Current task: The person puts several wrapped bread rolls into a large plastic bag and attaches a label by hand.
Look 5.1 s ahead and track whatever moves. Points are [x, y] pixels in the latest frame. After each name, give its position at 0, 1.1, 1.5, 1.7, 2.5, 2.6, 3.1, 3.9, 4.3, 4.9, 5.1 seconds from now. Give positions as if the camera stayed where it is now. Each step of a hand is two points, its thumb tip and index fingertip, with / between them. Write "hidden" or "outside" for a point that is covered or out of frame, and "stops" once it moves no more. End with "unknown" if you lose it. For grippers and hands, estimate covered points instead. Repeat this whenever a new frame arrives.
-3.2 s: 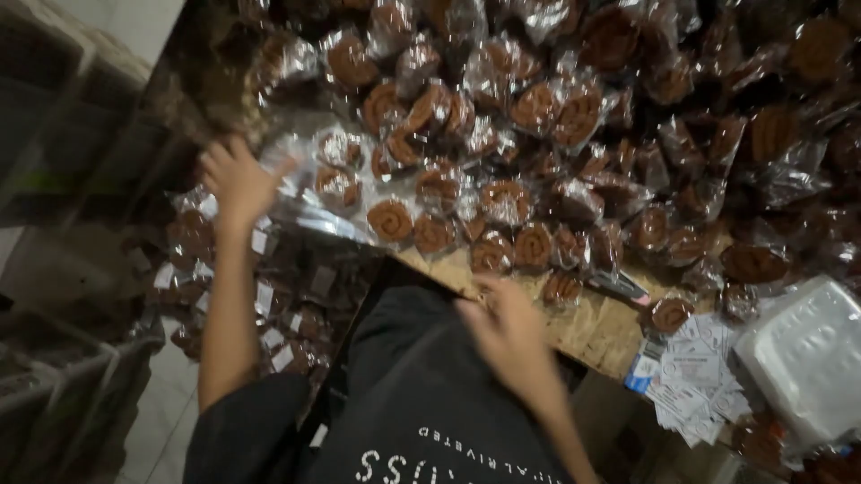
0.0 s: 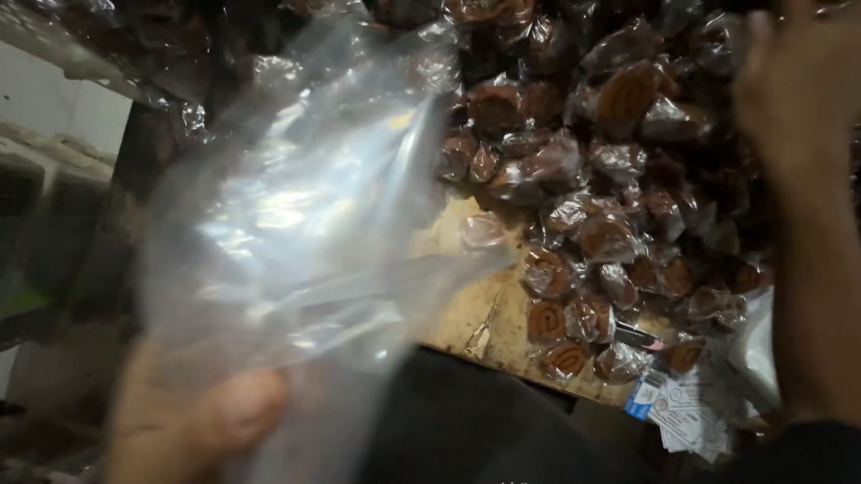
stack of clear plastic bags: [309, 235] [373, 302] [322, 263] [310, 270] [294, 263] [294, 254] [304, 266] [309, 263] [307, 257] [313, 257] [305, 262]
left hand: [118, 355]/[160, 283] [289, 284]/[285, 281] [231, 248]/[211, 250] [247, 248]/[157, 252] [408, 294]/[384, 285] [406, 293]/[384, 282] [432, 313]/[405, 298] [426, 311]/[403, 302] [412, 303]/[393, 290] [407, 288]/[403, 288] [423, 287]/[406, 299]
right hand: [760, 42]/outside [370, 168]/[350, 156] [581, 61]/outside [580, 35]/outside [593, 259]/[591, 261] [521, 376]/[525, 341] [522, 233]/[531, 218] [412, 224]/[393, 210] [516, 168]/[505, 161] [461, 329]/[473, 312] [478, 312]/[501, 284]

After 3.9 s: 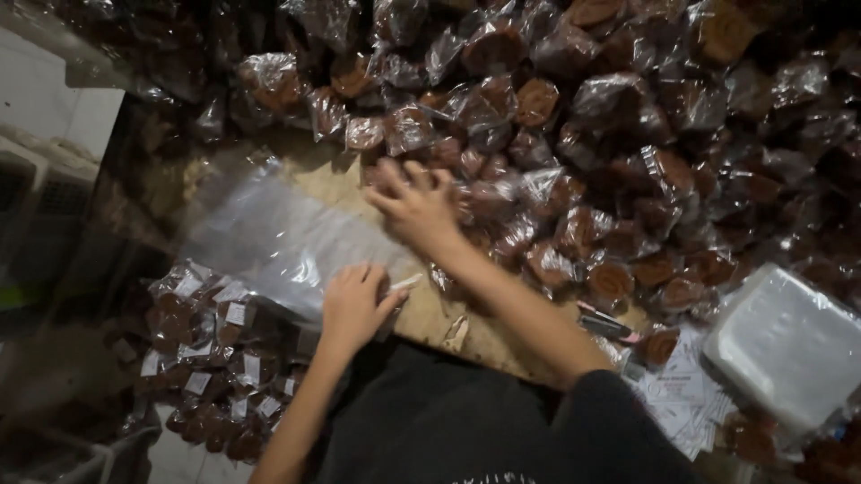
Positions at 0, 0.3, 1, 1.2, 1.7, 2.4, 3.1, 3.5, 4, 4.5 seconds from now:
clear plastic bag: hidden hidden hidden hidden hidden [299, 252] [312, 255] [321, 254] [318, 256] [331, 260]
wrapped chocolate roll: hidden hidden [417, 218] [417, 218] [413, 238] [431, 313] [425, 297] [408, 298] [397, 285] [390, 280]
wrapped chocolate roll: hidden [480, 253] [480, 253] [480, 253] [480, 253] [480, 253] [480, 253] [448, 267] [439, 269] [429, 271]
left hand: [403, 296]/[382, 287] [390, 288]/[372, 274] [383, 269]/[379, 269] [400, 270]/[382, 281] [410, 312]/[399, 302] [402, 306]/[407, 293] [423, 314]/[429, 273] [428, 309]/[421, 283] [417, 298]/[406, 263] [444, 292]/[446, 254]
right hand: [390, 208]/[372, 194] [487, 149]/[477, 142] [437, 313]/[450, 297] [454, 297]/[477, 267] [406, 261]/[419, 217] [428, 336]/[420, 297] [413, 303]/[411, 274] [440, 286]/[452, 252] [431, 251]/[444, 215] [446, 274]/[457, 246]

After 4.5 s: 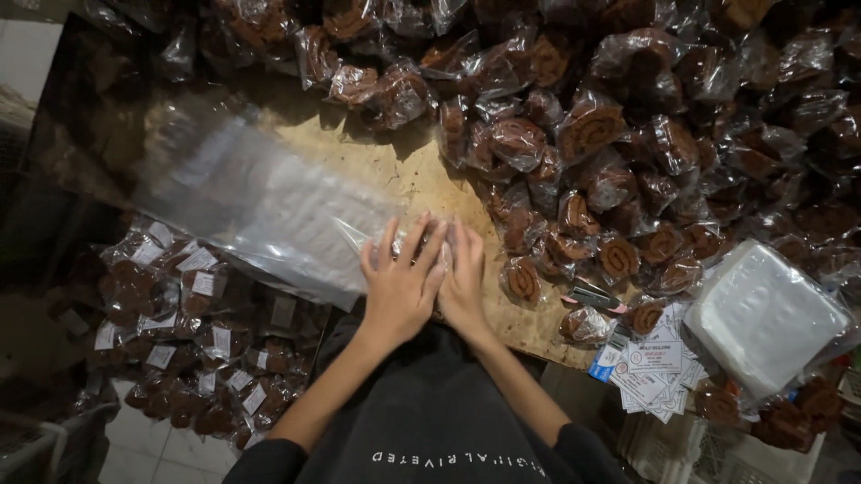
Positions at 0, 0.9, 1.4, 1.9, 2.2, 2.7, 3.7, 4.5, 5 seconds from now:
clear plastic bag: [323, 229] [365, 230] [383, 220] [397, 231] [398, 229] [398, 215] [409, 228] [397, 274] [413, 239]
wrapped chocolate roll: [386, 251] [379, 243] [389, 245] [399, 248] [399, 248] [386, 228] [395, 228] [341, 260] [355, 219]
wrapped chocolate roll: [428, 242] [426, 221] [439, 223] [439, 223] [439, 223] [431, 205] [430, 202] [360, 219] [394, 187]
wrapped chocolate roll: hidden hidden hidden [481, 290] [517, 260] [495, 289] [439, 249] [392, 245] hidden
left hand: [442, 265]/[445, 225] [452, 268]/[424, 240] [436, 242]/[445, 211] [459, 154]/[461, 125] [476, 236]/[483, 220] [444, 271]/[447, 240] [423, 287]/[408, 290] [481, 385]/[459, 392] [422, 238]/[430, 198]
right hand: [443, 247]/[453, 219] [479, 277]/[479, 269] [490, 246]/[494, 251] [494, 309]/[487, 274] [516, 255]/[509, 231] [485, 305]/[502, 272] [432, 290]/[419, 251] [376, 283]/[361, 240] [423, 234]/[432, 194]

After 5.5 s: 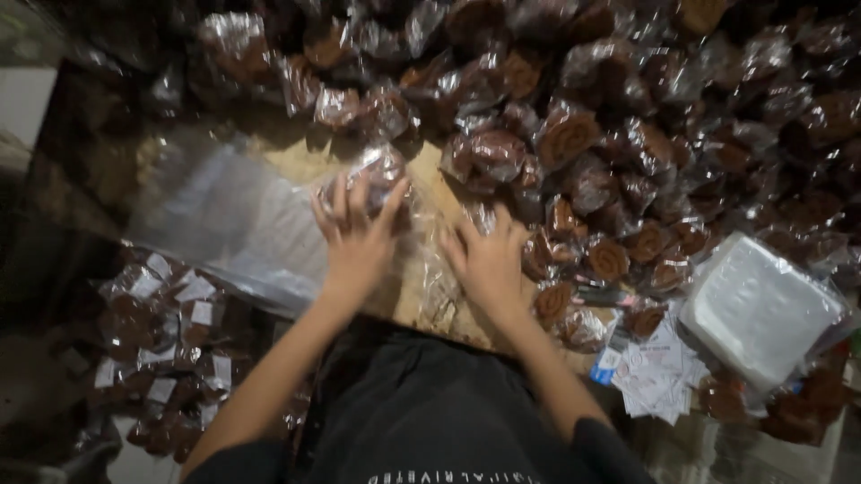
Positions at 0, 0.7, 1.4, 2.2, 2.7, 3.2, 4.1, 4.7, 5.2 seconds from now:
clear plastic bag: [397, 229] [385, 226] [385, 236] [391, 247] [397, 246] [394, 249] [396, 246] [392, 240] [402, 264]
wrapped chocolate roll: [336, 202] [332, 222] stops
wrapped chocolate roll: [381, 172] [376, 169] [376, 169] [380, 173] [376, 171] [382, 172] [379, 168] [383, 171] [391, 195]
wrapped chocolate roll: hidden [388, 221] [388, 221] [393, 218] [391, 218] [391, 212] [391, 210] [393, 219] [405, 233]
wrapped chocolate roll: [480, 219] [478, 253] [486, 339] [411, 279] [423, 269] [408, 277] [398, 260] [389, 265] [414, 281]
left hand: [394, 224]/[404, 184] [422, 259]/[412, 259] [428, 303]/[423, 286] [405, 224]/[396, 173] [409, 229]/[391, 174] [399, 207]/[395, 168] [393, 210]/[379, 164] [408, 329]/[397, 321] [398, 260]/[398, 222]
right hand: [442, 243]/[458, 226] [454, 263]/[484, 219] [483, 365]/[463, 311] [412, 276]/[416, 275] [431, 264]/[425, 261] [397, 283]/[438, 237] [412, 279]/[431, 234] [396, 292]/[379, 270] [404, 292]/[427, 244]

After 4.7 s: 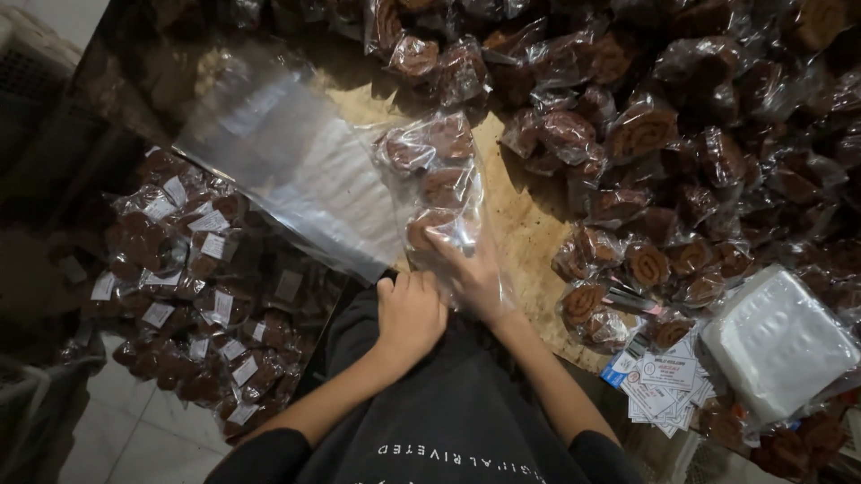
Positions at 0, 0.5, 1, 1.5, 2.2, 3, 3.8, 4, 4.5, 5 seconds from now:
clear plastic bag: [439, 208] [448, 232] [448, 225] [453, 224] [454, 223] [448, 227] [451, 217] [453, 219] [464, 211] [457, 211]
wrapped chocolate roll: [402, 148] [402, 148] [402, 148] [402, 148] [402, 148] [402, 148] [402, 148] [402, 148] [440, 178] [425, 181]
wrapped chocolate roll: [449, 136] [452, 161] [453, 158] [451, 156] [447, 162] [449, 156] [443, 159] [443, 159] [450, 153] [437, 151]
wrapped chocolate roll: [448, 186] [458, 202] [448, 196] [441, 194] [442, 198] [447, 197] [448, 196] [448, 196] [457, 189] hidden
wrapped chocolate roll: [433, 231] [456, 252] [454, 239] [444, 239] [443, 238] [445, 237] [452, 241] [454, 244] hidden hidden
wrapped chocolate roll: hidden hidden hidden hidden hidden [502, 203] [512, 265] [501, 248] [508, 234] [481, 200]
left hand: [439, 299]/[430, 288] [452, 226]/[460, 187] [455, 238]/[468, 196] [447, 231]/[461, 194] [445, 230]/[462, 190] [446, 231]/[459, 191] [517, 291]/[535, 258] [526, 288]/[534, 257] [517, 244]/[527, 222] [480, 248]/[502, 213]
right hand: [434, 260]/[425, 234] [446, 261]/[477, 218] [448, 255]/[469, 210] [428, 282]/[468, 211] [525, 208]/[542, 199] [475, 213]/[524, 192] [515, 274]/[515, 259] [512, 255]/[512, 241] [503, 242]/[525, 224] [484, 246]/[504, 221]

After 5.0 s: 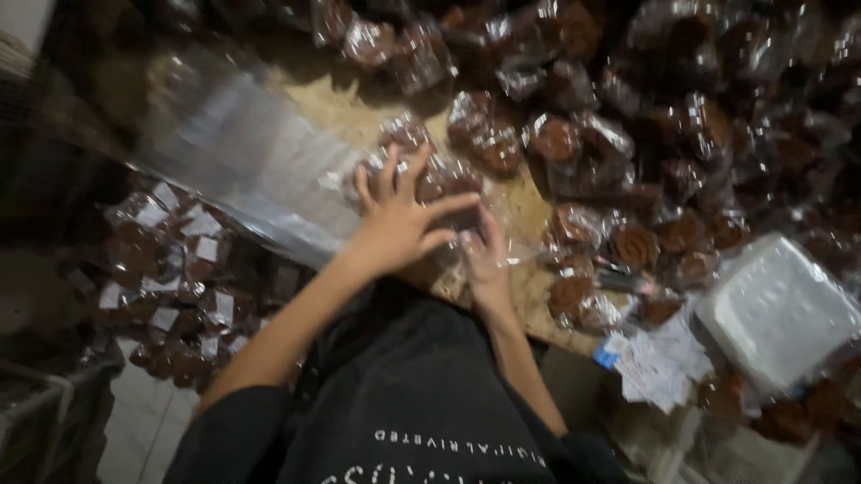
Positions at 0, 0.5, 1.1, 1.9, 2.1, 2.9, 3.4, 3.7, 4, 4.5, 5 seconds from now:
clear plastic bag: [430, 199] [435, 198] [441, 197] [433, 214] [439, 219] [472, 221] [498, 250] [502, 239] [494, 231] [478, 233] [461, 256]
wrapped chocolate roll: [374, 179] [380, 168] [387, 155] [381, 184] [377, 193] hidden hidden hidden hidden hidden [430, 279]
wrapped chocolate roll: [404, 137] [401, 127] [418, 129] [419, 152] [416, 158] hidden hidden hidden hidden hidden [474, 293]
wrapped chocolate roll: [455, 186] [445, 179] [464, 189] [472, 201] [476, 213] hidden hidden hidden hidden hidden [492, 231]
white printed paper label: hidden hidden [699, 365] [443, 199] [446, 202] hidden hidden hidden hidden [469, 242] [456, 248]
left hand: [455, 238]/[475, 199] [436, 217]/[458, 193] [438, 226]/[464, 196] [482, 271]/[481, 254] [450, 250]/[464, 222] [487, 188]/[494, 195] [501, 266]/[503, 240] [508, 212]/[521, 183] [510, 203]/[523, 187] [488, 172]/[487, 135] [472, 211]/[469, 207]
right hand: [462, 233]/[483, 204] [453, 245]/[466, 208] [691, 355]/[703, 350] [460, 237]/[467, 238] [534, 243]/[504, 237] [479, 241]/[485, 213] [499, 254]/[513, 237] [525, 216]/[520, 230] [508, 217]/[502, 247] [499, 186]/[488, 208] [616, 302]/[633, 289]

